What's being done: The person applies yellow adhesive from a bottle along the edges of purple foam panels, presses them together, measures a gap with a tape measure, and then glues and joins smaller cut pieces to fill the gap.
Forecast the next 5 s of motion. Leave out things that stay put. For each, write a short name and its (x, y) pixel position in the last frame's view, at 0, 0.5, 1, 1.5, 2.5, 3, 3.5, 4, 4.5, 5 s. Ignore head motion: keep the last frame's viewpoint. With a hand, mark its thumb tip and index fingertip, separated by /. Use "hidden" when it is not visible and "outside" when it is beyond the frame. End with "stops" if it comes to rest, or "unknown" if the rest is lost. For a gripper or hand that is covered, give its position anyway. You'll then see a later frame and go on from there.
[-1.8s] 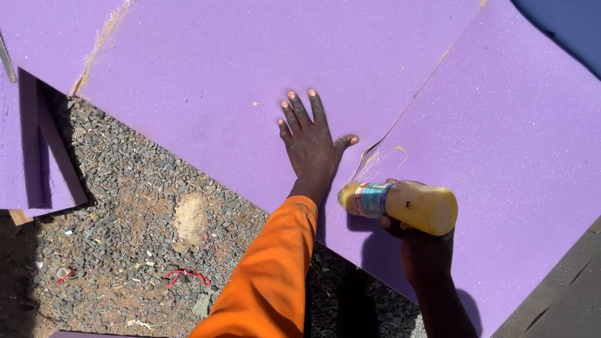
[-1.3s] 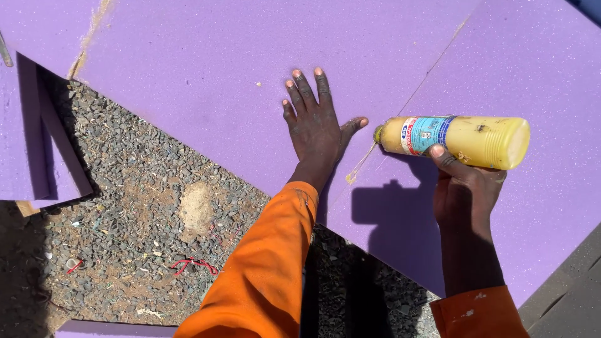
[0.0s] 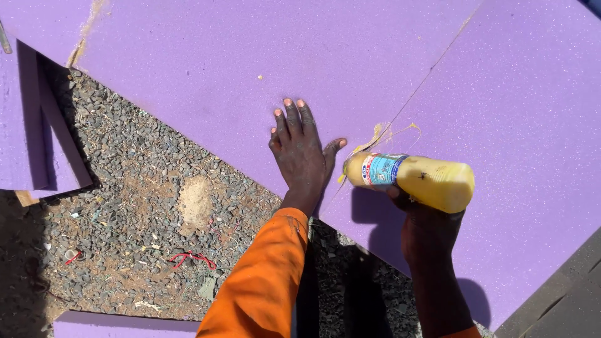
yellow glue bottle: (409, 177) (399, 200) (414, 197) (380, 206) (397, 201) (415, 210) (444, 181) (513, 116) (531, 81) (499, 79)
left hand: (347, 140)/(301, 103) (349, 142)/(301, 102) (330, 175)/(281, 136) (327, 177)/(286, 138) (329, 180)/(285, 137) (313, 171)/(285, 139) (361, 110)/(337, 47) (422, 81)/outside (394, 74)/outside (398, 73)/outside
right hand: (385, 193)/(427, 162) (372, 218)/(410, 183) (416, 209)/(432, 182) (361, 228)/(393, 192) (394, 213)/(413, 183) (426, 220)/(430, 195) (469, 185)/(452, 176) (518, 121)/(532, 102) (521, 87)/(541, 71) (477, 83)/(522, 62)

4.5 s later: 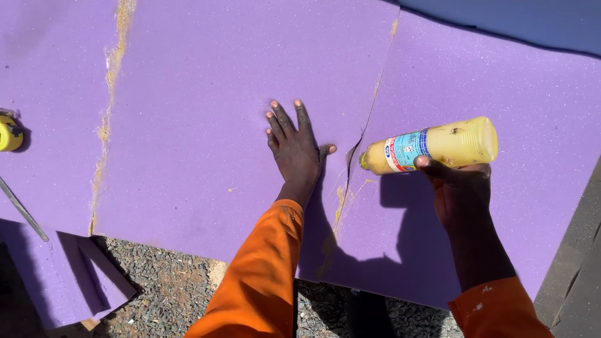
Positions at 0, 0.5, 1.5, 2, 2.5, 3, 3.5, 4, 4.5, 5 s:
yellow glue bottle: (429, 148) (408, 147) (424, 181) (471, 118) (456, 80) (432, 100) (430, 126) (471, 104) (428, 50) (464, 37)
left hand: (336, 146)/(295, 102) (337, 149)/(298, 104) (344, 150)/(294, 103) (358, 112)/(315, 53) (355, 107)/(321, 50) (357, 105)/(323, 49) (363, 107)/(322, 50) (376, 72)/(319, 9) (366, 65)/(330, 9) (367, 68)/(330, 12)
right hand: (420, 160)/(437, 134) (391, 158)/(422, 128) (427, 190)/(437, 164) (476, 124)/(486, 108) (438, 90)/(485, 56) (410, 117)/(437, 83) (428, 135)/(441, 111) (487, 107)/(492, 95) (409, 63)/(436, 36) (450, 55)/(476, 28)

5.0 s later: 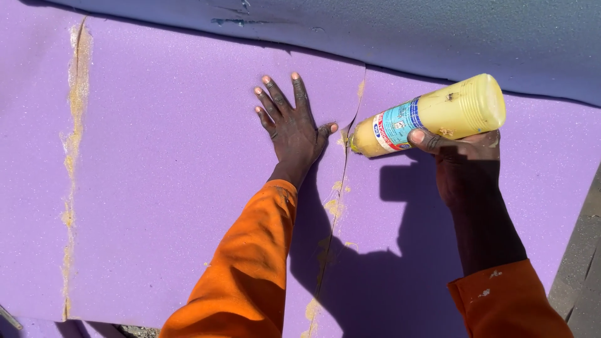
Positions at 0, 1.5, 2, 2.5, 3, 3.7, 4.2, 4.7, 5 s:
yellow glue bottle: (427, 117) (401, 90) (440, 72) (413, 95) (411, 191) (305, 303) (234, 256) (230, 221) (225, 217)
left hand: (338, 124)/(291, 76) (335, 97)/(293, 49) (338, 96)/(293, 47) (340, 96)/(296, 48) (331, 111)/(308, 66) outside/(294, 288) (261, 245)/(217, 214) (254, 212)/(224, 197) (315, 248)/(303, 231)
right hand: (414, 136)/(439, 107) (366, 111)/(399, 75) (425, 87)/(454, 59) (390, 111)/(417, 84) (407, 194)/(420, 178) (330, 265)/(306, 273) (357, 247)/(389, 205) (341, 220)/(365, 172) (341, 219)/(357, 171)

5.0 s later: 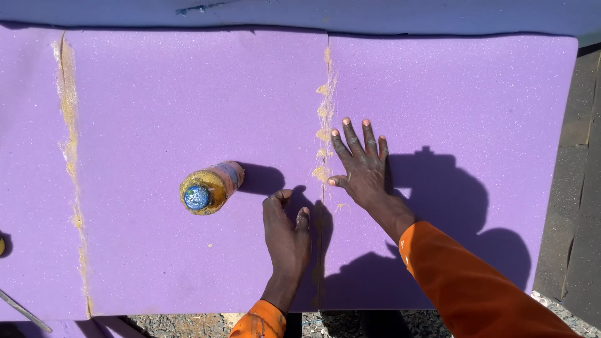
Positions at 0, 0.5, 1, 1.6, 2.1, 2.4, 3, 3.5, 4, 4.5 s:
left hand: (303, 208)/(289, 194) (311, 155)/(311, 111) (311, 123)/(313, 85) (311, 126)/(313, 88) (309, 214)/(297, 177) (318, 210)/(300, 176) (313, 257)/(309, 216) (316, 284)/(300, 234) (306, 314)/(299, 278) (296, 293)/(299, 262)
right hand: (327, 183)/(333, 134) (327, 179)/(329, 133) (328, 136)/(336, 87) (333, 168)/(341, 110) (322, 197)/(348, 151) (325, 194)/(350, 152) (334, 262)/(342, 206) (327, 289)/(340, 229) (333, 309)/(339, 254) (326, 304)/(332, 258)

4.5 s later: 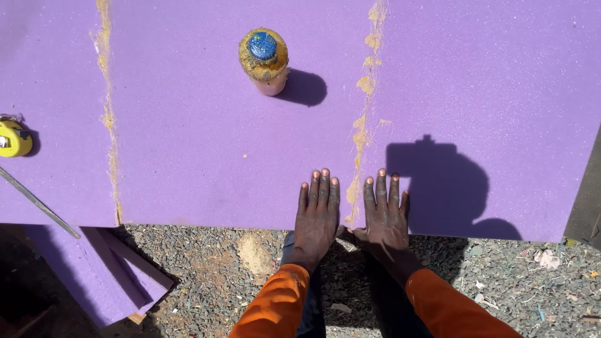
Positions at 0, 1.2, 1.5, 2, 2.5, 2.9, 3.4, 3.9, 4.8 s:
left hand: (329, 213)/(336, 179) (336, 230)/(340, 192) (335, 218)/(338, 185) (328, 212)/(340, 187) (326, 211)/(339, 186) (327, 208)/(340, 185) (332, 218)/(338, 186) (326, 210)/(339, 183) (341, 221)/(338, 187)
right hand: (356, 230)/(369, 178) (360, 250)/(381, 201) (352, 228)/(376, 196) (350, 224)/(374, 195) (329, 248)/(345, 219) (324, 242)/(341, 216) (328, 240)/(341, 214) (323, 237)/(333, 211) (354, 242)/(359, 226)

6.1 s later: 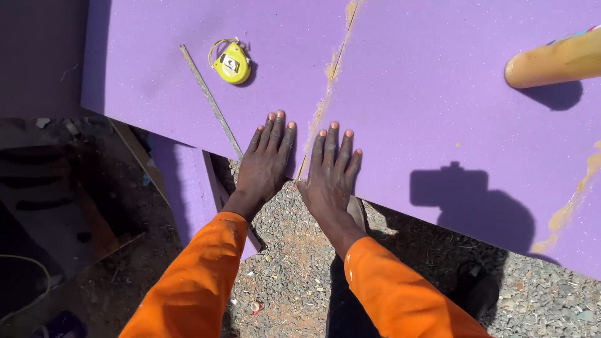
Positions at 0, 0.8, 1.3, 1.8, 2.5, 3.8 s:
left hand: (285, 176)/(291, 125) (287, 170)/(291, 122) (304, 175)/(293, 122) (294, 163)/(292, 124) (289, 163)/(292, 124) (313, 136)/(302, 74)
right hand: (301, 185)/(322, 133) (300, 181)/(318, 136) (297, 170)/(317, 134) (298, 171)/(316, 136) (311, 202)/(313, 156) (342, 120)/(334, 78)

